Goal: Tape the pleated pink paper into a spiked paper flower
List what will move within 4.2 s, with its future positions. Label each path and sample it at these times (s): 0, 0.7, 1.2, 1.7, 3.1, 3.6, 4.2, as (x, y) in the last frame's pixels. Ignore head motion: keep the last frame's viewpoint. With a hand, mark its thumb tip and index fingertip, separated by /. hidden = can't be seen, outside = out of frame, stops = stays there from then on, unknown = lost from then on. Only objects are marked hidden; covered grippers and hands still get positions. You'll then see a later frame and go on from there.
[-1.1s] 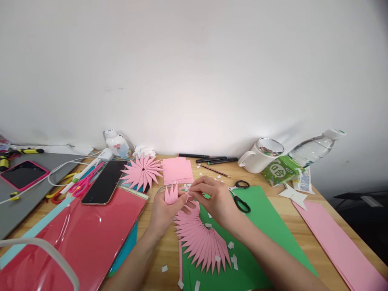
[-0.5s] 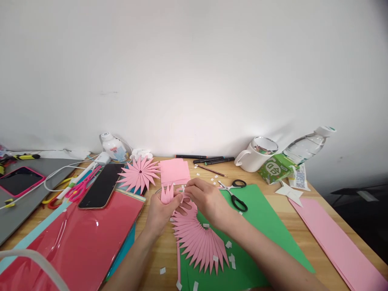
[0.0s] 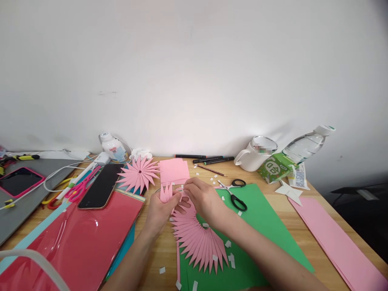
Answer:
bunch of folded pink paper spikes: (166, 193) (167, 195) (168, 196) (165, 195) (169, 204) (170, 207) (169, 208)
left hand: (186, 194)/(185, 194) (187, 194)/(186, 198) (187, 195)/(186, 199) (183, 192)/(184, 197) (181, 197)/(185, 194) (179, 198)/(184, 199) (178, 198)/(184, 198)
right hand: (187, 191)/(184, 197) (186, 192)/(184, 199) (185, 192)/(185, 197) (204, 176)/(205, 180) (220, 184)/(219, 187) (190, 189)/(190, 192) (183, 192)/(188, 195)

